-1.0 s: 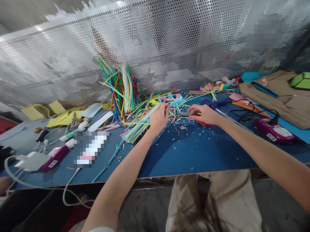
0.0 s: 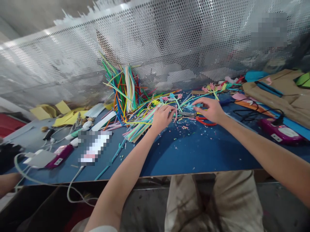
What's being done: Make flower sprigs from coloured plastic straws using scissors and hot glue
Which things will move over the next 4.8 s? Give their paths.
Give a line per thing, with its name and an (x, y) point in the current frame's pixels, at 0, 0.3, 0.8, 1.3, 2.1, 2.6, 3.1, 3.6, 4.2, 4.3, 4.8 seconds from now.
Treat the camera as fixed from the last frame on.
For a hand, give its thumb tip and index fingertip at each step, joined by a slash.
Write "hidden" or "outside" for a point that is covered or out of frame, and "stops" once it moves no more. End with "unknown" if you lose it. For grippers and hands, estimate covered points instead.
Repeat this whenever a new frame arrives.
light blue flower sprig: (190, 106) (207, 94) (209, 94) (190, 107) (187, 109) (188, 116) (184, 119) stops
left hand: (175, 111)/(175, 111) (164, 106)/(164, 107) (167, 107)/(166, 108) (179, 112)/(179, 107) (179, 112)/(180, 110) (183, 119)/(181, 117) (183, 128)/(181, 120) stops
right hand: (194, 108)/(193, 107) (210, 94)/(210, 91) (213, 93)/(216, 93) (194, 108)/(194, 104) (192, 110)/(191, 108) (193, 111)/(189, 109) (187, 127)/(184, 124) (186, 126)/(184, 126) (187, 125)/(186, 126) stops

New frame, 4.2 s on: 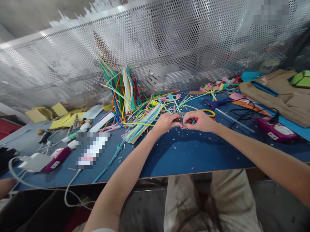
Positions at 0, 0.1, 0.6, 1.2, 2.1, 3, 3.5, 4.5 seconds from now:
light blue flower sprig: (183, 121) (183, 120) (183, 119) (183, 117) (182, 117) (183, 117) (187, 117) (194, 115)
dark blue hot glue gun: (219, 104) (219, 104) (219, 104) (219, 104) (219, 104) (219, 104) (218, 103) (227, 81)
left hand: (183, 128)/(180, 120) (183, 128)/(181, 120) (182, 128)/(181, 119) (180, 119)/(181, 115) (175, 114)/(176, 113) (175, 113)/(176, 112) (181, 119)/(180, 116) (183, 117)/(186, 114)
right hand: (185, 125)/(184, 126) (185, 125)/(184, 126) (186, 124)/(185, 124) (189, 119)/(183, 118) (186, 126)/(177, 115) (190, 117)/(182, 108) (213, 105)/(213, 100) (221, 86)/(222, 86)

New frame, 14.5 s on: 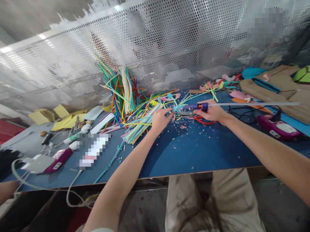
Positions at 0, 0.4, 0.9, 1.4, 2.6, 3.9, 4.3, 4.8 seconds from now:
light blue flower sprig: (178, 110) (179, 110) (178, 109) (179, 109) (179, 109) (172, 101) (171, 98) (158, 106)
dark blue hot glue gun: (200, 107) (203, 105) (202, 105) (203, 105) (199, 108) (206, 104) stops
left hand: (174, 113)/(173, 109) (174, 112)/(174, 110) (173, 112)/(173, 110) (173, 111)/(174, 111) (173, 112)/(174, 111) (167, 106)/(167, 105) (164, 104)/(165, 102) (151, 109)/(152, 111)
right hand: (194, 113)/(201, 114) (195, 110)/(203, 112) (194, 111)/(203, 112) (195, 111)/(203, 112) (193, 113)/(202, 114) (209, 107)/(210, 99) (194, 111)/(192, 110) (192, 114)/(190, 114)

